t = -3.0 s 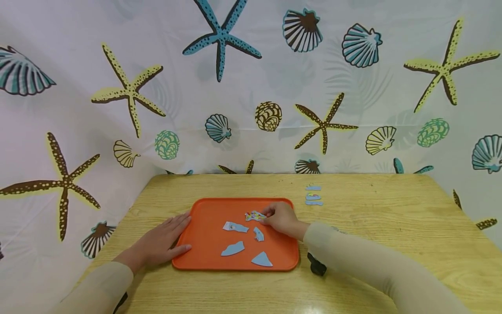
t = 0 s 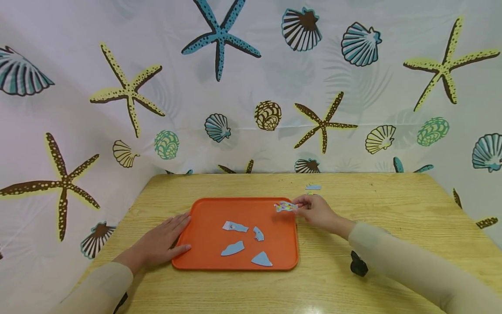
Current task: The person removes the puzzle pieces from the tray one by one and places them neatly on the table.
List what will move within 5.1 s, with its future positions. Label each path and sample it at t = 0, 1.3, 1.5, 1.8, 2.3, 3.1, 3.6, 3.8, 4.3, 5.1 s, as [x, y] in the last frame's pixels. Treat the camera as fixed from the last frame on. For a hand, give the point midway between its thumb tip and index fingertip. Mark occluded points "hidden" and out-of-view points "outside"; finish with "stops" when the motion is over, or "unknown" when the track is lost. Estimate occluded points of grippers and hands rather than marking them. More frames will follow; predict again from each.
blue puzzle piece with red and yellow pattern: [286, 207] [314, 208] stops
right hand: [276, 202] [301, 203] stops

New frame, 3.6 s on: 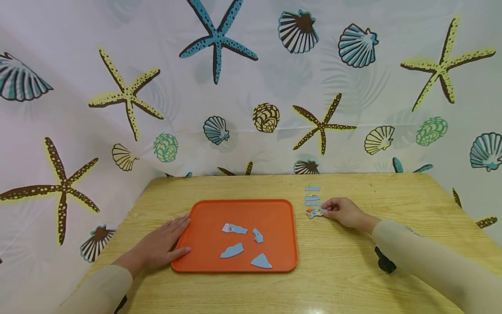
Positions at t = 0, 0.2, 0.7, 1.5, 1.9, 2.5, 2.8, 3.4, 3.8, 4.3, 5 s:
right hand: [302, 205] [302, 205] [302, 205] [302, 205] [303, 202] [292, 203] [284, 210] [266, 224] [257, 233] [250, 241] [247, 248]

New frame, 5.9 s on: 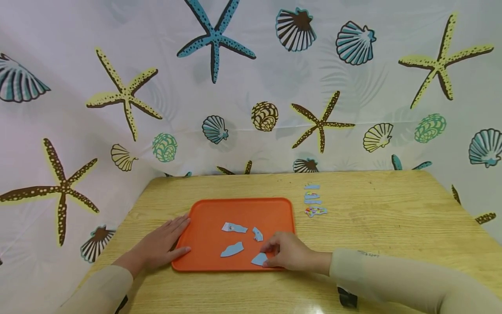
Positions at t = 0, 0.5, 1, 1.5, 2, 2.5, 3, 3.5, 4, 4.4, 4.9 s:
triangular light blue puzzle piece: [261, 260] [262, 259] [262, 257] [262, 252] [266, 247] [277, 238] [290, 230] [306, 224] [316, 224] stops
right hand: [248, 248] [249, 249] [249, 247] [249, 243] [253, 238] [263, 230] [275, 223] [290, 216] [298, 216] stops

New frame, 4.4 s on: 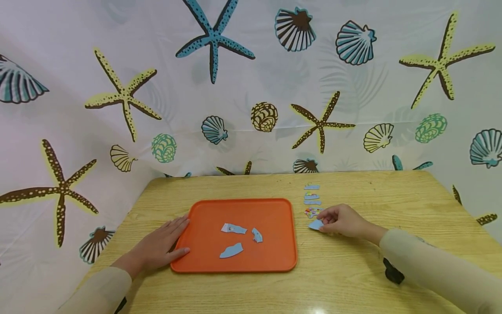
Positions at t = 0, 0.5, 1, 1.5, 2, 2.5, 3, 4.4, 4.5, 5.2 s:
right hand: [299, 218] [299, 216] [298, 215] [298, 215] [298, 215] [298, 216] [299, 215] [277, 215] [274, 217] [254, 220]

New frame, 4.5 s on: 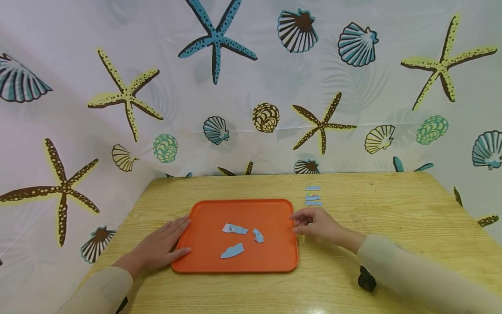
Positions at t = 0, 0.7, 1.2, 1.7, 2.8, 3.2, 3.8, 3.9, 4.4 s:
right hand: [275, 217] [255, 220] [247, 223] [244, 228] [247, 227] [249, 227] [250, 224] [250, 223] [254, 226]

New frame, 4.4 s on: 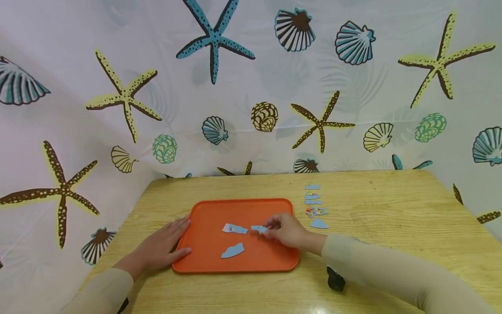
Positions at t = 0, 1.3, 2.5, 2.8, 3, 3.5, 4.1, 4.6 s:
small curved light blue puzzle piece: [260, 229] [289, 222] [316, 230] [320, 232] stops
right hand: [250, 223] [274, 217] [299, 223] [303, 225] stops

